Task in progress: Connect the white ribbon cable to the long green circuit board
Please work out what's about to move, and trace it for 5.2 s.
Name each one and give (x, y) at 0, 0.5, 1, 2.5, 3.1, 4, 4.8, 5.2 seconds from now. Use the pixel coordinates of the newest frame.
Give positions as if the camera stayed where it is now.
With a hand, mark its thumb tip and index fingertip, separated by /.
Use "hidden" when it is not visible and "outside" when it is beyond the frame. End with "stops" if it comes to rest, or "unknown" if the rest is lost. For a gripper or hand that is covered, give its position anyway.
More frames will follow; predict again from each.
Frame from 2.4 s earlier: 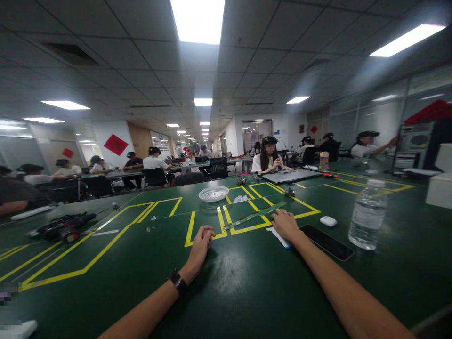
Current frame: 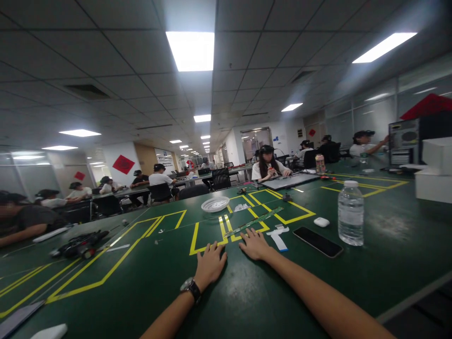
long green circuit board: (257, 220) (257, 220) (257, 220) (250, 225) (244, 252) (228, 257) (208, 264) (208, 270)
white ribbon cable: (278, 237) (278, 237) (278, 237) (278, 237) (278, 237) (278, 237) (243, 249) (239, 267)
left hand: (226, 253)/(225, 246) (223, 254)/(222, 247) (223, 255)/(223, 247) (215, 243)/(217, 243) (214, 242)/(218, 242) (211, 237)/(215, 238) (206, 235)/(212, 241) (212, 237)/(216, 245)
right hand: (239, 244)/(241, 234) (242, 242)/(241, 239) (242, 241)/(241, 237) (233, 243)/(231, 237) (231, 247)/(231, 241) (220, 257)/(220, 254) (244, 243)/(245, 241) (233, 246)/(233, 244)

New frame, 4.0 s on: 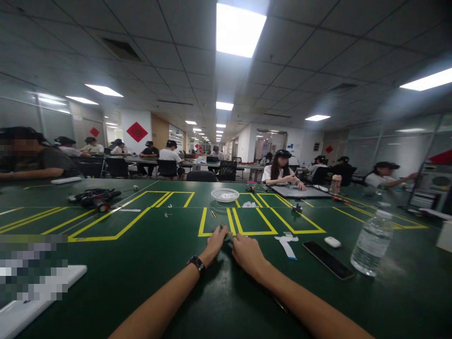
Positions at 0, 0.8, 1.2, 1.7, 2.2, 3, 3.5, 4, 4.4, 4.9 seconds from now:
long green circuit board: (240, 250) (220, 252) (223, 258) (230, 258) (232, 256) (234, 256) (250, 243) (262, 221) stops
white ribbon cable: (287, 245) (252, 246) (248, 262) (257, 264) (256, 265) (255, 266) (273, 247) hidden hidden hidden
left hand: (227, 227)/(228, 229) (224, 224)/(227, 231) (230, 228)/(230, 235) (235, 231)/(236, 237) (237, 233)/(238, 238) (236, 232)/(237, 236) (206, 220)/(206, 217) (212, 233)/(215, 227) (214, 237)/(217, 232) (215, 238)/(218, 234)
right hand: (234, 248)/(233, 245) (255, 241)/(255, 239) (248, 241)/(246, 239) (240, 245)/(247, 250) (239, 247)/(244, 251) (236, 245)/(242, 251) (269, 226)/(270, 233) (263, 232)/(264, 230) (270, 231)/(270, 225) (271, 230)/(273, 222)

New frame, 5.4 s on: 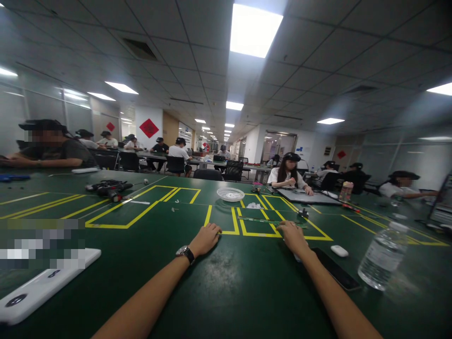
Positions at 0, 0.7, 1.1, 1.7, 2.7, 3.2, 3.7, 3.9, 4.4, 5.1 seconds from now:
right hand: (284, 233)/(276, 231) (243, 254)/(235, 247) (247, 248)/(242, 241) (249, 245)/(246, 231) (250, 245)/(247, 229) (250, 245)/(246, 229) (250, 244)/(247, 234) (251, 245)/(247, 239) (252, 244)/(248, 234) (265, 229)/(266, 223)

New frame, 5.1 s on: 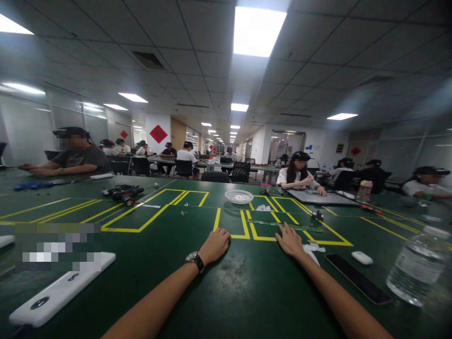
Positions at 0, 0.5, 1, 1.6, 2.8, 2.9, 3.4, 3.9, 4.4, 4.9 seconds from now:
long green circuit board: (282, 225) (269, 230) (242, 269) (231, 266) (233, 269) (235, 270) (237, 271) stops
white ribbon cable: (312, 251) (312, 251) (312, 251) hidden (270, 276) (270, 280) (270, 279) (272, 280) stops
left hand: (228, 240)/(230, 240) (224, 236)/(228, 234) (243, 251)/(245, 242) (240, 258)/(250, 245) (245, 241)/(244, 239) (246, 243)/(245, 242) (245, 246)/(246, 245) stops
right hand: (277, 232)/(278, 226) (272, 237)/(265, 232) (261, 247)/(255, 241) (281, 243)/(281, 244) (253, 251)/(255, 253) (252, 249)/(254, 253) (254, 248)/(252, 254) stops

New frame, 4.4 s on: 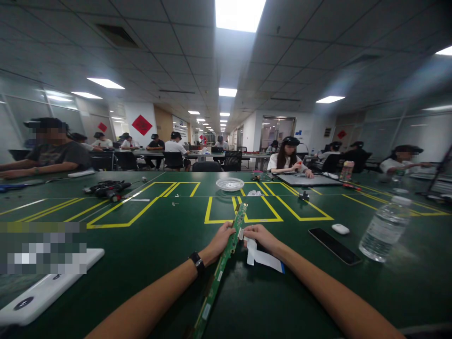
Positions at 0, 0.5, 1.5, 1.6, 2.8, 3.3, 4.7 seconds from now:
long green circuit board: (227, 252) (228, 252) (230, 252) (230, 252) (235, 254) (258, 218) (270, 214)
white ribbon cable: (260, 256) (260, 256) (260, 254) (258, 254) (265, 251) (285, 230) (291, 230)
left hand: (236, 229)/(237, 229) (237, 228)/(237, 229) (237, 229)/(238, 229) (236, 228)/(238, 229) (236, 225)/(240, 223) (210, 212)/(211, 211) (222, 230)/(225, 229)
right hand: (243, 232)/(242, 239) (243, 232)/(242, 238) (243, 231)/(242, 238) (243, 231)/(242, 237) (247, 229)/(247, 236) (285, 216)/(284, 212) (245, 242)/(239, 239)

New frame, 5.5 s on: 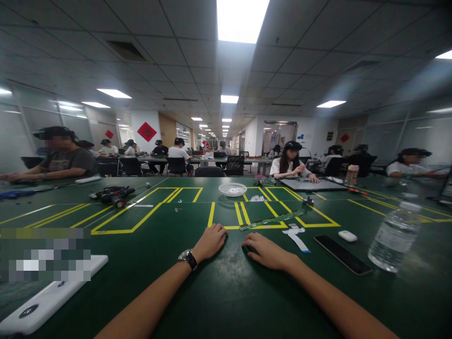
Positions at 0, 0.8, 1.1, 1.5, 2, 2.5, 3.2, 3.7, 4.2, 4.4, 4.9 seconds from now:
long green circuit board: (273, 220) (273, 220) (273, 220) (270, 223) (269, 224) (259, 231) (265, 247) (264, 250) (262, 246) (253, 244) (240, 259)
left hand: (225, 237)/(228, 236) (225, 237)/(228, 237) (224, 236)/(228, 237) (224, 237)/(228, 237) (224, 237)/(228, 236) (224, 238)/(228, 237) (229, 238)/(232, 238) (238, 242)/(242, 237) (240, 241)/(243, 237) (235, 229)/(237, 230) (234, 228)/(238, 234)
right hand: (249, 255)/(242, 248) (252, 241)/(248, 230) (255, 232)/(255, 221) (257, 233)/(256, 226) (257, 234)/(255, 226) (253, 237)/(250, 233) (259, 239)/(253, 235) (252, 241)/(251, 236) (259, 240)/(259, 242) (248, 244)/(248, 243) (286, 223)/(291, 219)

